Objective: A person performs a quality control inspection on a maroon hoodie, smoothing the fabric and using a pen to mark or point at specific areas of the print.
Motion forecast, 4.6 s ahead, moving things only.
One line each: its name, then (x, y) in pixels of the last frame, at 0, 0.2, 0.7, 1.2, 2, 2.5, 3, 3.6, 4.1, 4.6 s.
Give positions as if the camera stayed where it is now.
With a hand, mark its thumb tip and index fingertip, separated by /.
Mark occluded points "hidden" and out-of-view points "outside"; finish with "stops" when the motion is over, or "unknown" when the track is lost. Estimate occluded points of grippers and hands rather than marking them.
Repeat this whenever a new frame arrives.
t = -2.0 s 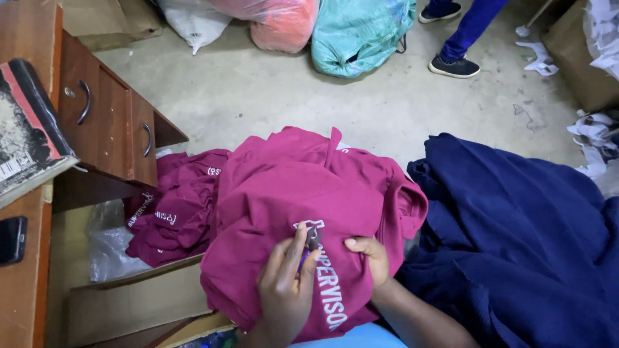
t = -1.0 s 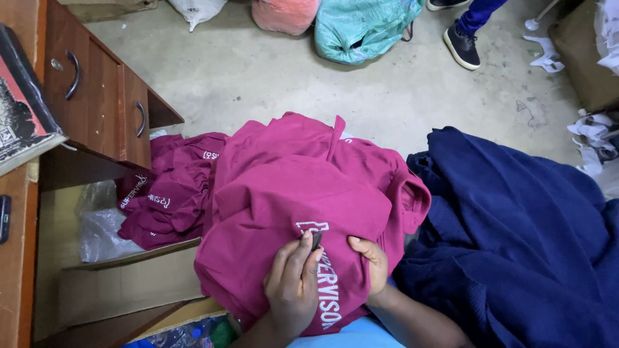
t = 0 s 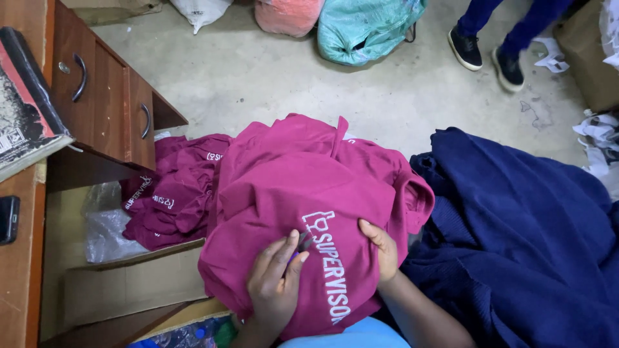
left hand: (304, 252)/(294, 235) (301, 253)/(292, 237) (304, 255)/(298, 239) (297, 250)/(289, 238) (293, 246)/(288, 239) (297, 247)/(291, 239) (293, 251)/(288, 243) (296, 249)/(290, 238) (293, 247)/(287, 238) (296, 242)/(289, 229)

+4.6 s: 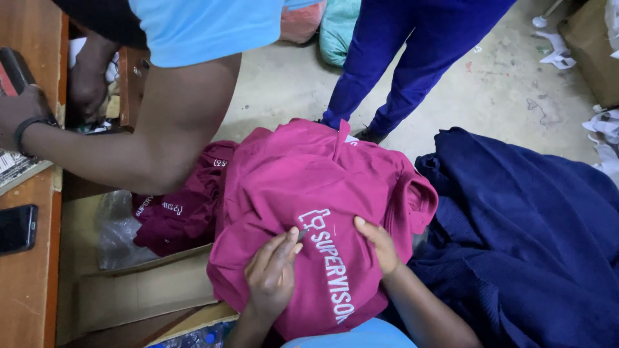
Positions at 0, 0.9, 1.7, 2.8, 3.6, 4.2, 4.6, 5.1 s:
purple-handled thread snips: (300, 238) (307, 253) (307, 251) (309, 249) (309, 251) (312, 248) (312, 246) (321, 256)
left hand: (300, 244)/(293, 231) (307, 260)/(302, 243) (308, 256)/(302, 243) (307, 255)/(305, 238) (306, 257)/(306, 239) (305, 253)/(310, 240) (306, 252)/(308, 239) (320, 264)/(317, 247)
right hand: (356, 222)/(341, 212) (351, 229)/(345, 213) (352, 234)/(347, 218) (331, 228)/(331, 210) (333, 231)/(328, 217) (332, 232)/(327, 220) (333, 233)/(327, 220) (329, 232)/(330, 209)

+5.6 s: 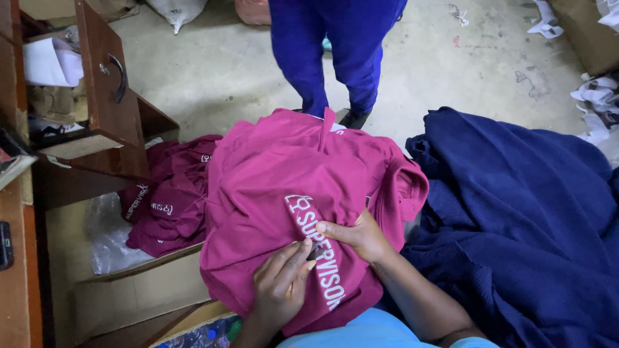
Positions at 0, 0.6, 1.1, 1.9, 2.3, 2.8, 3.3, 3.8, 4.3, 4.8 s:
purple-handled thread snips: (313, 251) (313, 249) (282, 249) (309, 265) (311, 261) (316, 252) (317, 251) (315, 250) (314, 250) (296, 257)
left hand: (311, 260)/(308, 243) (310, 256)/(307, 240) (289, 252)/(283, 232) (312, 269)/(309, 250) (314, 264)/(309, 245) (314, 260)/(312, 244) (316, 260)/(310, 243) (314, 259)/(309, 242) (309, 259)/(306, 243) (300, 261)/(293, 244)
right hand: (318, 227)/(315, 206) (318, 227)/(315, 205) (340, 296)/(356, 255) (310, 228)/(309, 200) (312, 229)/(310, 199) (310, 228)/(307, 204) (313, 228)/(309, 197) (313, 231)/(311, 199) (316, 231)/(310, 208) (320, 222)/(313, 212)

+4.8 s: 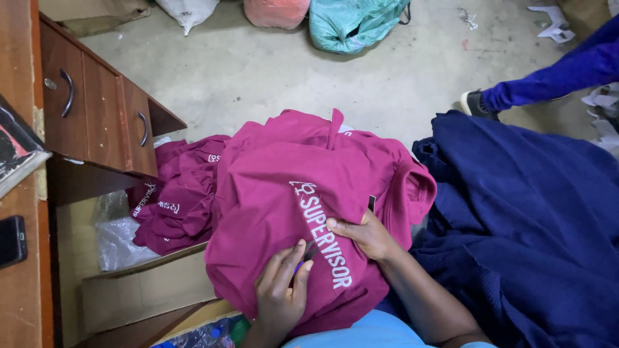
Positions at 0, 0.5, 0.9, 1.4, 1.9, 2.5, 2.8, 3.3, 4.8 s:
purple-handled thread snips: (305, 257) (306, 256) (309, 249) (309, 248) (327, 268) (331, 264) (332, 263) (332, 264) (329, 268)
left hand: (308, 261)/(302, 244) (307, 261)/(302, 243) (307, 254)/(304, 240) (307, 254)/(305, 240) (328, 276)/(323, 255) (333, 271)/(328, 251) (332, 271)/(328, 250) (331, 272)/(328, 250) (327, 278)/(324, 257)

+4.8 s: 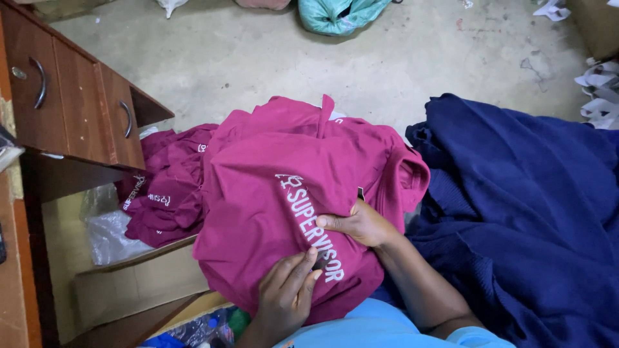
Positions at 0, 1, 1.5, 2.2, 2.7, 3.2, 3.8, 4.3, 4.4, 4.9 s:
purple-handled thread snips: (319, 262) (316, 260) (318, 259) (302, 258) (321, 269) (313, 267) (313, 266) (313, 265) (312, 265) (314, 260)
left hand: (318, 271)/(314, 250) (314, 271)/(312, 249) (316, 269)/(313, 247) (302, 269)/(298, 247) (322, 277)/(318, 258) (311, 275)/(309, 255) (310, 275)/(307, 255) (311, 274)/(307, 254) (311, 275)/(307, 254) (310, 268)/(310, 253)
right hand: (318, 222)/(307, 205) (318, 222)/(307, 205) (317, 221)/(306, 206) (349, 281)/(317, 253) (320, 231)/(316, 217) (323, 237)/(313, 212) stops

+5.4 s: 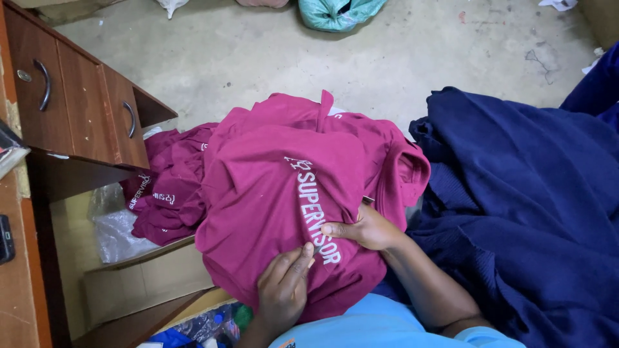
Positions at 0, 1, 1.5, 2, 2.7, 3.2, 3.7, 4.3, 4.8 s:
maroon SUPERVISOR shirt: (296, 214) (296, 214) (295, 213) (295, 213) (297, 215) (296, 244) (308, 251) (327, 262) (337, 266)
purple-handled thread snips: (314, 252) (325, 263) (324, 263) (324, 263) (325, 257) hidden hidden hidden (154, 201)
left hand: (307, 259)/(309, 245) (318, 273)/(320, 253) (318, 272)/(320, 252) (320, 273)/(321, 252) (319, 264)/(321, 251) outside (234, 235)/(247, 206) (207, 197)/(211, 184) (150, 185)/(154, 187)
right hand: (324, 230)/(313, 213) (321, 235)/(313, 206) (322, 232)/(313, 203) (322, 231)/(311, 208) (322, 231)/(313, 216) (366, 266)/(366, 264) (459, 215)/(480, 197) (325, 251)/(314, 212) (332, 222)/(322, 214)

